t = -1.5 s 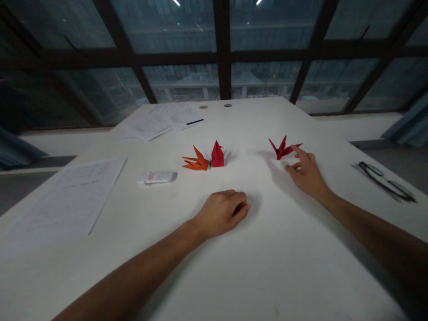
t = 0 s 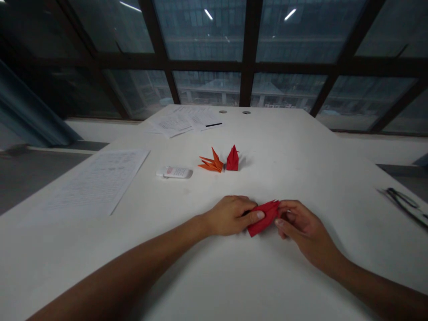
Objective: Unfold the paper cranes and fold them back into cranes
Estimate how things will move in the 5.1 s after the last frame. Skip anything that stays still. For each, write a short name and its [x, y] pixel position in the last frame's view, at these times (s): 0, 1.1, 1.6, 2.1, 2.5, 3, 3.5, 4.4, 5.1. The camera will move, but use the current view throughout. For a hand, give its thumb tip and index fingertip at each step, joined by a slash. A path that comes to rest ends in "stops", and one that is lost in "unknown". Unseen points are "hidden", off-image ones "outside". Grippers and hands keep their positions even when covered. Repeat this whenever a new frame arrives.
red paper crane: [264, 218] [269, 224] [265, 218] [267, 222] [268, 232] [263, 220] [263, 218] [260, 213] [265, 208]
left hand: [265, 216]/[250, 223] [270, 247]/[256, 234] [273, 239]/[258, 229] [267, 219]/[263, 224] [264, 209]/[254, 220] [260, 197]/[253, 212] [262, 202]/[260, 202] [256, 191]/[253, 187] [267, 221]/[262, 209]
right hand: [275, 220]/[275, 210] [277, 222]/[285, 223] [272, 228]/[267, 221] [272, 223]/[266, 215] [272, 228]/[259, 213] [272, 222]/[265, 214] [270, 221]/[271, 220] [278, 224]/[279, 227] [278, 220]/[284, 219]

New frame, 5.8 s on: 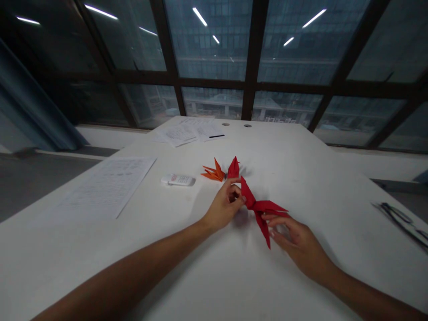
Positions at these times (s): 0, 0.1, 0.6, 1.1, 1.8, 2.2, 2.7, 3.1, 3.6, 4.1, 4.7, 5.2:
red paper crane: [257, 207] [256, 206] [264, 216] [263, 224] [263, 229] [265, 221] [268, 220] [263, 223] [262, 227] [261, 213] [259, 205] [269, 213]
left hand: [248, 198]/[244, 183] [248, 196]/[243, 183] [252, 202]/[246, 187] [265, 223]/[268, 209] [264, 232]/[266, 230] [264, 223]/[261, 223] [263, 223]/[262, 225] [259, 222]/[261, 222] [260, 225]/[260, 225] [259, 212]/[256, 214] [255, 205]/[253, 207] [263, 222]/[264, 206]
right hand: [270, 230]/[268, 227] [269, 232]/[265, 227] [271, 225]/[268, 215] [270, 231]/[265, 222] [273, 233]/[274, 231] [279, 219]/[278, 223] [284, 215]/[287, 224] [277, 233]/[283, 225] [277, 237]/[280, 229] [283, 222]/[284, 225] [276, 219]/[277, 222] [273, 221]/[275, 228]

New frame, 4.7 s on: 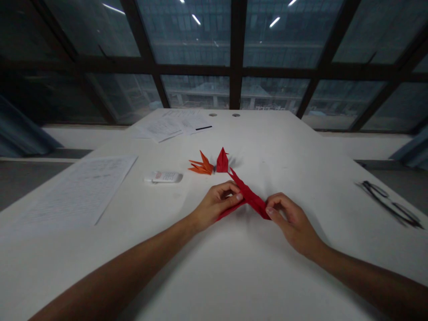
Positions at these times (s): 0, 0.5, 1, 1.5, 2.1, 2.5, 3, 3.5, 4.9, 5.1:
red paper crane: [248, 196] [258, 203] [255, 201] [254, 199] [243, 197] [254, 211] [254, 213] [259, 205] [255, 201] [256, 201]
left hand: [244, 197]/[242, 199] [252, 213]/[253, 197] [247, 209]/[244, 182] [243, 210]/[248, 184] [246, 202]/[244, 198] [259, 212]/[255, 206] [254, 211]/[253, 203] [259, 225]/[257, 206] [257, 208]/[253, 208] [257, 209]/[254, 204]
right hand: [266, 208]/[267, 211] [263, 211]/[265, 216] [265, 205]/[267, 211] [265, 204]/[264, 205] [279, 203]/[280, 195] [262, 216]/[263, 202] [259, 218]/[257, 222] [263, 207]/[261, 213] [261, 211]/[259, 201] [263, 211]/[261, 196]

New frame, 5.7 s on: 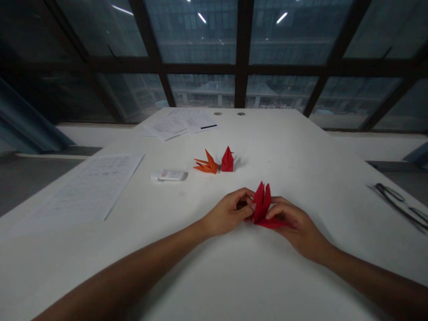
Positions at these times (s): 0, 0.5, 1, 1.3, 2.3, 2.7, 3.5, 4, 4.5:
red paper crane: [261, 208] [260, 209] [263, 215] [268, 212] [258, 206] [261, 209] [253, 212] [257, 211] [259, 212]
left hand: [262, 209]/[260, 203] [258, 203]/[255, 201] [257, 200]/[251, 200] [267, 226]/[269, 210] [262, 204]/[253, 205] [260, 201]/[258, 208] [248, 207]/[253, 206] [261, 211]/[260, 210] [266, 225]/[259, 207]
right hand: [266, 224]/[267, 222] [267, 217]/[266, 214] [272, 216]/[273, 219] [272, 210]/[274, 213] [266, 213]/[265, 208] [263, 216]/[261, 215] [266, 228]/[257, 210] [262, 231]/[259, 210] [266, 226]/[262, 206]

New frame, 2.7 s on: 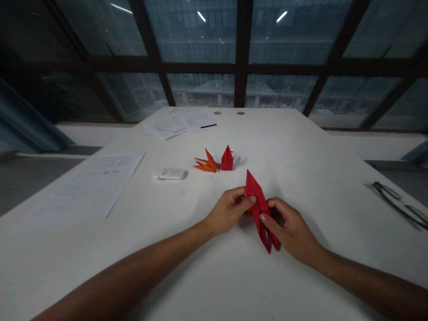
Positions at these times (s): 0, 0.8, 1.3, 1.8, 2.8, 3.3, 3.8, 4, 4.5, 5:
red paper crane: [259, 207] [252, 209] [256, 209] [258, 210] [262, 212] [263, 216] [259, 214] [256, 218] [256, 217] [260, 208]
left hand: [259, 199]/[257, 206] [248, 205]/[252, 204] [260, 209]/[259, 208] [265, 222]/[258, 205] [259, 212]/[256, 207] [259, 211]/[260, 203] [257, 204]/[259, 200] [256, 205]/[258, 199] [254, 205]/[259, 201] [259, 204]/[255, 193]
right hand: [261, 213]/[260, 213] [265, 226]/[256, 208] [261, 228]/[258, 208] [265, 224]/[261, 204] [263, 218]/[262, 201] [266, 216]/[265, 210] [268, 212]/[262, 206] [266, 212]/[262, 208] [264, 217]/[271, 217] [269, 206]/[270, 190]

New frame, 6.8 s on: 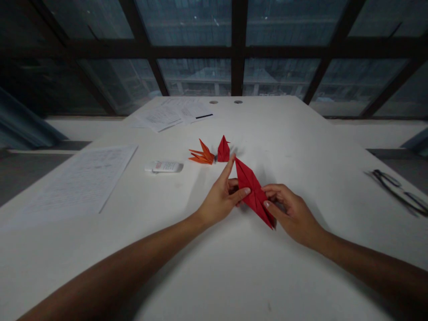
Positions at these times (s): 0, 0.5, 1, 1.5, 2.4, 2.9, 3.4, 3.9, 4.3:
left hand: [252, 190]/[231, 157] [251, 190]/[238, 156] [252, 192]/[240, 158] [253, 193]/[256, 182] [251, 190]/[249, 175] [253, 192]/[252, 176] [248, 182]/[244, 189] [247, 186]/[241, 176] [254, 190]/[246, 178]
right hand: [266, 202]/[260, 191] [266, 201]/[264, 187] [271, 194]/[266, 184] [271, 194]/[260, 187] [268, 197]/[266, 180] [267, 194]/[264, 193] [268, 194]/[269, 200] [266, 196]/[265, 188] [266, 197]/[265, 193]

